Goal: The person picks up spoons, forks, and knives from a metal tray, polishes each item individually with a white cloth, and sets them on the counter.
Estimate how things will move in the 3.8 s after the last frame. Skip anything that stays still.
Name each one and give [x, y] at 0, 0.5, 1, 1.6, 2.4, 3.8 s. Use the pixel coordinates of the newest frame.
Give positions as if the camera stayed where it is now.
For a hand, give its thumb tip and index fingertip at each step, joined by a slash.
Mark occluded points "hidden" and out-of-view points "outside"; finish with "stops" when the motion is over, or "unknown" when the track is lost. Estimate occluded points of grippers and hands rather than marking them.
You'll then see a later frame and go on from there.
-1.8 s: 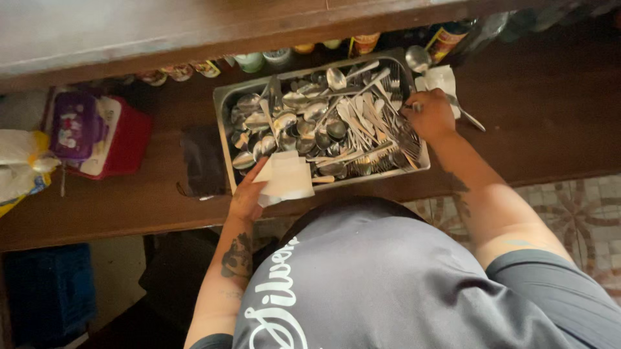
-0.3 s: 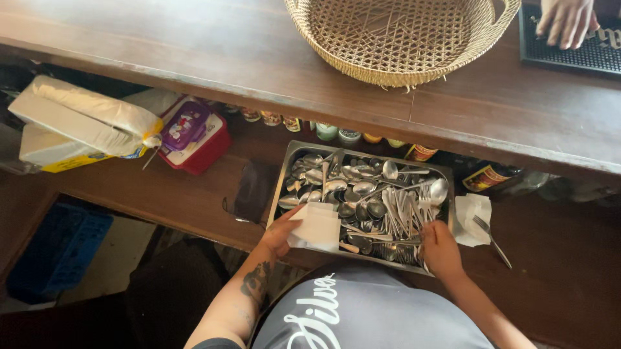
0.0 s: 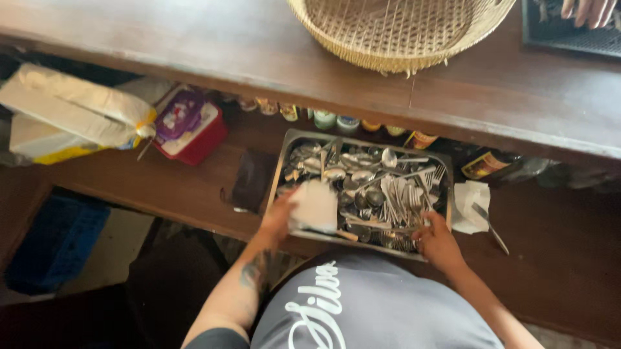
metal spoon and fork pair: [427, 206] [406, 214] [448, 203] [459, 180] [392, 220] [357, 217]
white paper napkin: [315, 207] [338, 175] [359, 163] [383, 182] [361, 189] [365, 210]
left hand: [298, 207]/[301, 191] [316, 170]/[324, 152] [328, 165]/[338, 153] [351, 171]/[362, 158] [345, 174]/[362, 175] [358, 195]/[366, 165]
right hand: [425, 231]/[424, 219] [413, 233]/[410, 208] [414, 217]/[414, 198] [448, 190]/[425, 187] [395, 229]/[382, 209] [395, 195]/[392, 178]

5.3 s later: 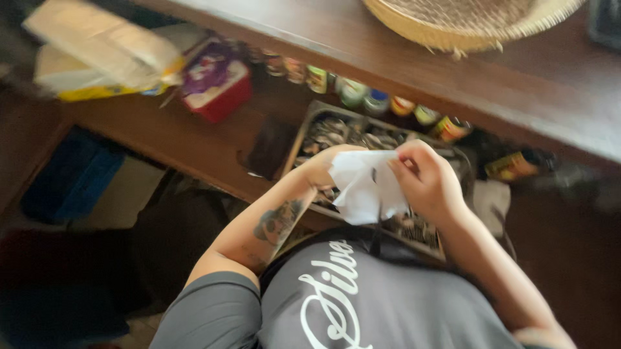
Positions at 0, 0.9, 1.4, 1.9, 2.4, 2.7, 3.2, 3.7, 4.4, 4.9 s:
metal spoon and fork pair: [378, 215] [354, 207] [341, 207] [342, 199] [344, 193] [347, 185] [348, 174] [361, 167] [386, 171] [386, 179]
white paper napkin: [369, 184] [351, 186] [333, 187] [330, 180] [333, 174] [331, 171] [329, 159] [342, 151] [374, 152] [370, 148]
left hand: [366, 171]/[375, 165] [348, 195]/[357, 178] [330, 181]/[335, 170] [332, 173]/[338, 171] [337, 168]/[344, 169] [333, 164]/[338, 163] [328, 147]/[334, 140] [340, 140]/[345, 131] [370, 150]/[383, 144] [374, 160]/[386, 152]
right hand: [390, 166]/[397, 164] [357, 162]/[366, 156] [343, 168]/[337, 161] [343, 178]/[346, 180] [337, 202]/[339, 197] [358, 213]/[347, 184] [387, 214]/[378, 183] [373, 189]/[370, 206] [396, 187]/[392, 201] [402, 194]/[397, 215]

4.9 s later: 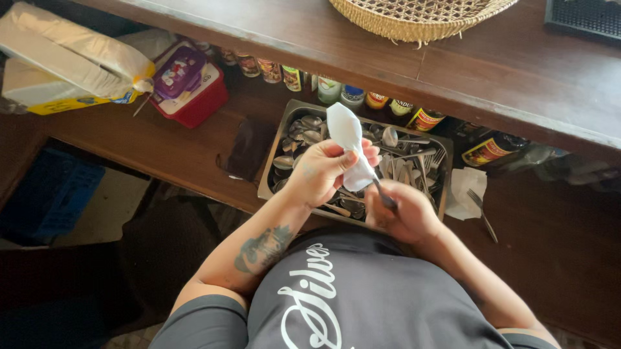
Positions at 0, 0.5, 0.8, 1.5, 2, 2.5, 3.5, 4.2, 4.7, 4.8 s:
metal spoon and fork pair: [368, 170] [361, 169] [355, 163] [352, 164] [354, 166] [357, 166] [366, 167] [411, 179] [439, 165] [468, 151]
white paper napkin: [349, 141] [339, 139] [329, 133] [325, 138] [337, 133] [331, 138] [347, 136] [395, 143] [421, 133] [447, 111]
left hand: [354, 152]/[366, 142] [351, 154]/[358, 150] [350, 152]/[356, 151] [344, 159]/[350, 159] [347, 154]/[352, 154] [349, 158]/[353, 158] [366, 164]/[369, 167] [407, 173]/[414, 176] [441, 165]/[445, 164] [440, 164]/[438, 148]
right hand: [384, 182]/[381, 204] [368, 190]/[368, 192] [371, 184]/[371, 191] [376, 179]/[380, 197] [359, 195]/[363, 201] [377, 179]/[376, 198] [383, 189]/[381, 200] [417, 203]/[411, 203] [454, 187]/[460, 183] [476, 166]/[485, 166]

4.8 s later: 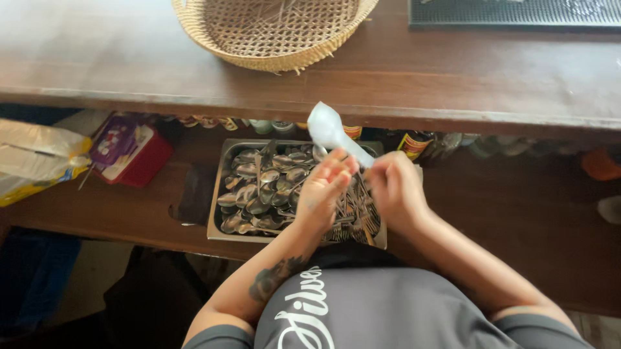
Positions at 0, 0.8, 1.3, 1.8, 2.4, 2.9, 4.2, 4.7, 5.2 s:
metal spoon and fork pair: [361, 157] [422, 74] stops
white paper napkin: [328, 127] [405, 50] stops
metal fork: [423, 204] [423, 204] [423, 195] [444, 200] [445, 214] [435, 199] [425, 204] stops
bunch of white paper napkins: [403, 186] [403, 186] [403, 186] [407, 176] [406, 171] [408, 170] [378, 170] [369, 180] [354, 186]
left hand: [343, 174]/[344, 159] [287, 193]/[286, 184] [309, 204]/[307, 187] [408, 198]/[417, 184] [407, 181]/[417, 174] [398, 166]/[400, 153] [363, 173]/[363, 156] [363, 181]/[361, 156] [339, 177]/[341, 165]
right hand: [372, 170]/[378, 168] [431, 106]/[447, 93] [423, 209]/[432, 194] [441, 207]/[444, 203] [442, 219]/[447, 218] [436, 200]/[434, 201] [382, 166]/[386, 156] [362, 177]/[370, 159] [360, 174]/[362, 166]

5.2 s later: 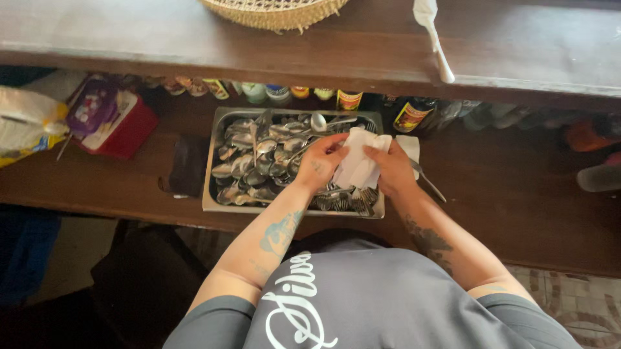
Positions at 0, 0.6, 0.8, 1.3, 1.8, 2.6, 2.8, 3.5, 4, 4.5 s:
bunch of white paper napkins: [361, 159] [338, 155] [331, 155] [324, 156] [349, 160] [321, 160] [318, 163] [314, 171] stops
left hand: [347, 149]/[347, 136] [309, 166]/[307, 143] [305, 164]/[304, 144] [302, 158]/[309, 145] [251, 130]/[257, 123] [301, 158]/[305, 127] [298, 161]/[297, 129] [282, 147]/[300, 139] [289, 152]/[303, 138] [289, 162]/[297, 135]
right hand: [367, 147]/[369, 138] [337, 147]/[337, 136] [327, 148]/[327, 137] [320, 148]/[321, 139] [349, 152]/[340, 141] [321, 154]/[319, 141] [308, 158]/[312, 145] [309, 164]/[316, 149] stops

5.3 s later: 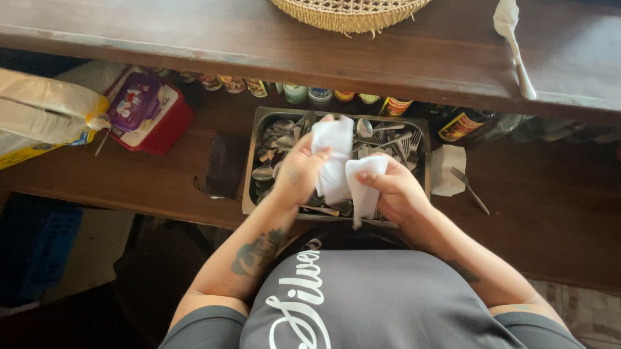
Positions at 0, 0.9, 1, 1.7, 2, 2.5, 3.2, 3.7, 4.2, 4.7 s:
bunch of white paper napkins: [347, 167] [363, 171] [361, 175] [361, 174] [361, 175] [359, 172] [364, 178] stops
left hand: [327, 151]/[329, 121] [340, 178]/[355, 147] [344, 171]/[348, 140] [345, 168]/[348, 145] [345, 168]/[350, 144] [345, 184]/[349, 143] [348, 191]/[351, 145] [352, 184]/[356, 150] [348, 177]/[353, 148] [349, 182]/[354, 147]
right hand: [363, 173]/[362, 162] [359, 177]/[363, 161] [359, 177]/[361, 162] [354, 180]/[355, 164] [361, 176]/[361, 164] [364, 176]/[360, 166] [366, 178]/[362, 168] [360, 182]/[361, 169] [365, 181]/[376, 176] [366, 176]/[372, 168]

